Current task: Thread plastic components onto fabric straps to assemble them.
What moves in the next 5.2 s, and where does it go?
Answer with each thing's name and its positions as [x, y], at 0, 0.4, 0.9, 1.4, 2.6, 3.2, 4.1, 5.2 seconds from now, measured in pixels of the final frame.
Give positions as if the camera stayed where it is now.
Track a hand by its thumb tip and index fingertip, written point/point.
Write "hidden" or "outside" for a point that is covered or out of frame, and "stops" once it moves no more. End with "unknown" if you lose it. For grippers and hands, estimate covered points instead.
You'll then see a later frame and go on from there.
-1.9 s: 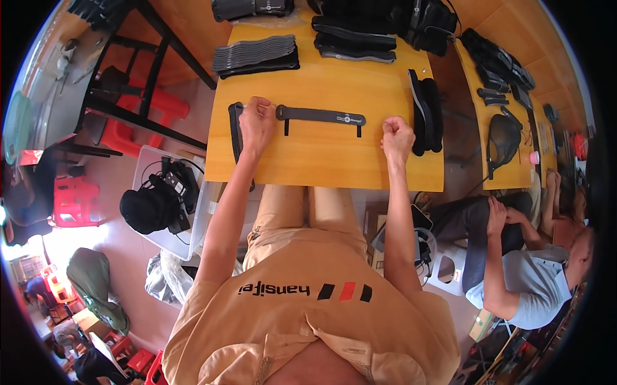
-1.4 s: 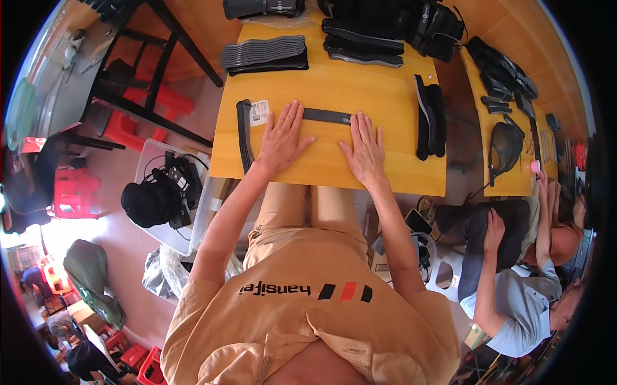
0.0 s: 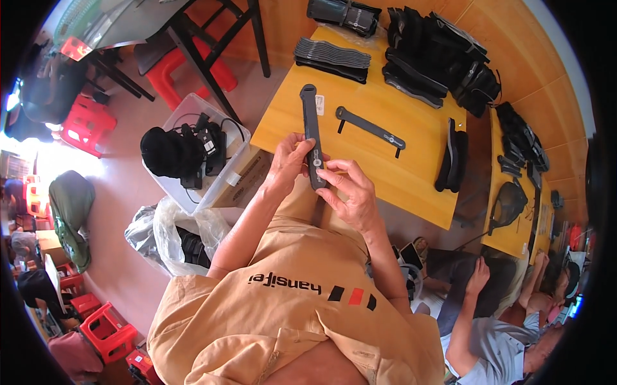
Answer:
bundle of gray fabric straps: [312, 135] [331, 137] [326, 130] [323, 127] [316, 120] [322, 122] [332, 123] [353, 157]
left hand: [311, 137]/[312, 142] [334, 158]/[343, 158] [346, 162]/[345, 156] [350, 164]/[345, 155] [354, 168]/[349, 148] [355, 171]/[349, 151] [353, 176]/[352, 150] [340, 204]/[351, 194]
right hand: [323, 188]/[324, 170] [346, 185]/[349, 167] [358, 185]/[358, 174] [360, 182]/[359, 173] [363, 172]/[362, 162] [361, 177]/[362, 167] [362, 173]/[364, 169] [347, 209]/[358, 213]

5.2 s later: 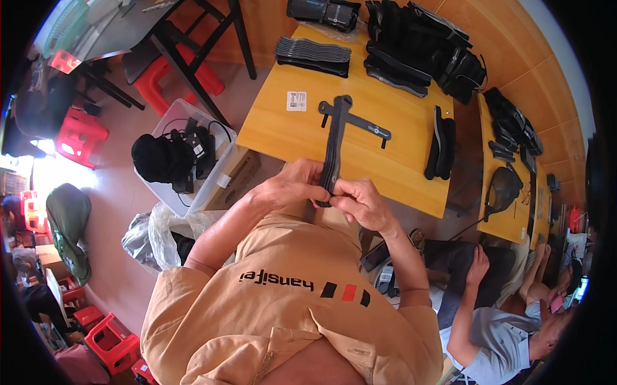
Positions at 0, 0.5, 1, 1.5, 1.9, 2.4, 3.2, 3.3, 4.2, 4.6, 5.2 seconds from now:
bundle of gray fabric straps: [335, 148] [343, 153] [336, 194] [253, 170] [274, 131] [274, 124] [268, 120] stops
gray fabric strap with logo: hidden hidden [339, 211] [411, 173] [415, 189] [401, 173] [353, 170] [351, 162] [352, 126] stops
left hand: [325, 197]/[337, 186] [325, 186]/[333, 188] [298, 212]/[310, 221] [211, 189]/[220, 194] [259, 145]/[269, 145] [270, 148]/[263, 141] [330, 168]/[327, 172] [321, 152]/[318, 157] [323, 114]/[316, 112] stops
right hand: [333, 201]/[344, 204] [339, 187]/[344, 197] [361, 208]/[371, 212] [453, 177]/[457, 184] [447, 200]/[457, 207] [432, 194]/[438, 193] [390, 179]/[389, 173] [388, 173]/[387, 170] [384, 138]/[386, 139] stops

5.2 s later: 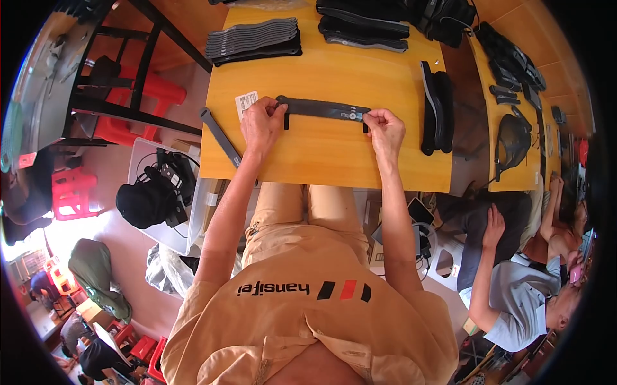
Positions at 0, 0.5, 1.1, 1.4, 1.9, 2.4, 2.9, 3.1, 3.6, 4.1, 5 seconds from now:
bundle of gray fabric straps: [223, 140] [223, 140] [223, 140] [223, 140] [223, 140] [223, 140] [223, 140] [223, 140] [223, 140] [228, 142] [240, 167]
left hand: [284, 105]/[275, 107] [284, 105]/[276, 107] [284, 105]/[275, 107] [284, 105]/[275, 107] [285, 105]/[275, 106] [281, 105]/[270, 101] [294, 113]/[276, 89] [310, 132]/[292, 95] [303, 129]/[284, 93] [217, 178]/[227, 175] [262, 181]/[275, 175]
right hand: [366, 114]/[368, 116] [366, 114]/[368, 115] [365, 113]/[367, 116] [366, 114]/[367, 117] [366, 113]/[367, 115] [368, 111]/[373, 115] [350, 130]/[359, 115] [331, 139]/[351, 114] [352, 129]/[370, 111] [254, 183]/[249, 161] [298, 197]/[295, 191]

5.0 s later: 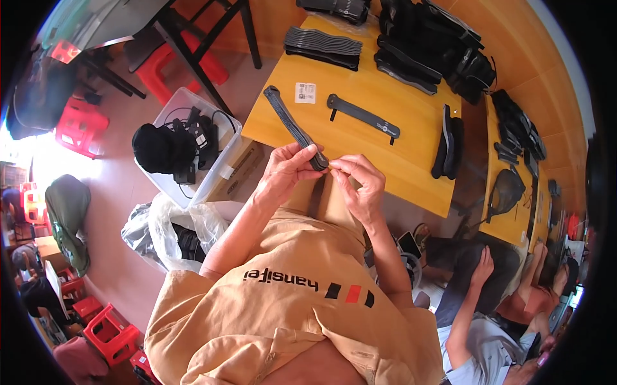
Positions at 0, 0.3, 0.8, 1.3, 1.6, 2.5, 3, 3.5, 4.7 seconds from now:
bundle of gray fabric straps: [294, 129] [304, 126] [308, 128] [312, 141] [323, 139] [339, 134] [340, 132] [346, 133] [341, 148]
left hand: [310, 146]/[319, 147] [325, 153]/[330, 154] [333, 158]/[335, 158] [340, 166]/[326, 183] [332, 166]/[321, 177] [332, 167]/[331, 180] [331, 173]/[327, 178] [325, 173]/[321, 173] [336, 160]/[327, 182]
right hand: [336, 168]/[336, 161] [341, 176]/[341, 167] [347, 176]/[346, 169] [344, 174]/[345, 168] [335, 169]/[336, 165] [342, 172]/[344, 170] [341, 175]/[341, 170] [338, 175]/[337, 168] [354, 160]/[347, 164]

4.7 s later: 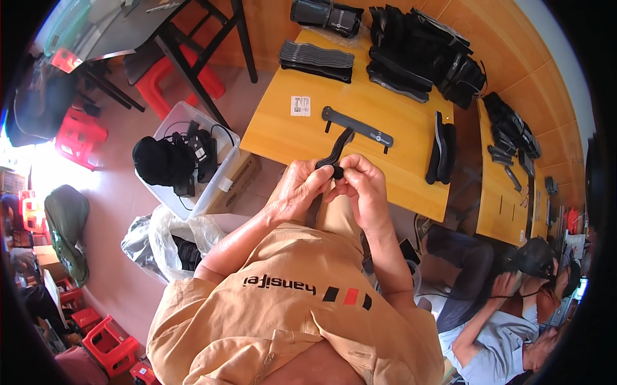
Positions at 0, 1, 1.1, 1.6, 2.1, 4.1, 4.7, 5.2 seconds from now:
bundle of gray fabric straps: [335, 157] [248, 141] [257, 133] [280, 130] stops
gray fabric strap with logo: hidden [443, 177] [444, 173] [397, 173] [356, 171] [357, 130] stops
left hand: [331, 169]/[323, 190] [204, 147]/[201, 168] [223, 144]/[224, 163] [266, 166]/[267, 178] [353, 180]/[348, 182] [323, 121]/[317, 120] stops
right hand: [348, 168]/[341, 172] [477, 153]/[472, 167] [470, 151]/[466, 168] [439, 179]/[436, 175] [383, 174]/[382, 165] [386, 146]/[389, 147] unknown

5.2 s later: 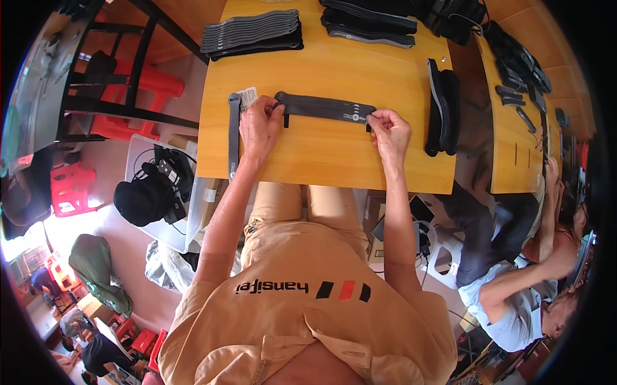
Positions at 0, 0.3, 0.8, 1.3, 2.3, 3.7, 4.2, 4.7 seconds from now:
bundle of gray fabric straps: [233, 135] [233, 135] [233, 135] [233, 135] [233, 135] [249, 138] [236, 175] [228, 161]
gray fabric strap with logo: [325, 112] [324, 112] [325, 112] [326, 113] [329, 121] [305, 145] stops
left hand: [281, 106]/[275, 106] [282, 106]/[276, 106] [281, 106]/[275, 106] [283, 103]/[275, 103] [292, 109]/[278, 89] [231, 178]/[246, 177] [245, 202]/[257, 197] [267, 201]/[269, 188]
right hand: [369, 116]/[372, 116] [369, 115]/[373, 116] [369, 115]/[372, 116] [369, 113]/[373, 115] [374, 114]/[377, 108] [258, 181]/[233, 175] [277, 215]/[261, 204] [285, 211]/[277, 207]

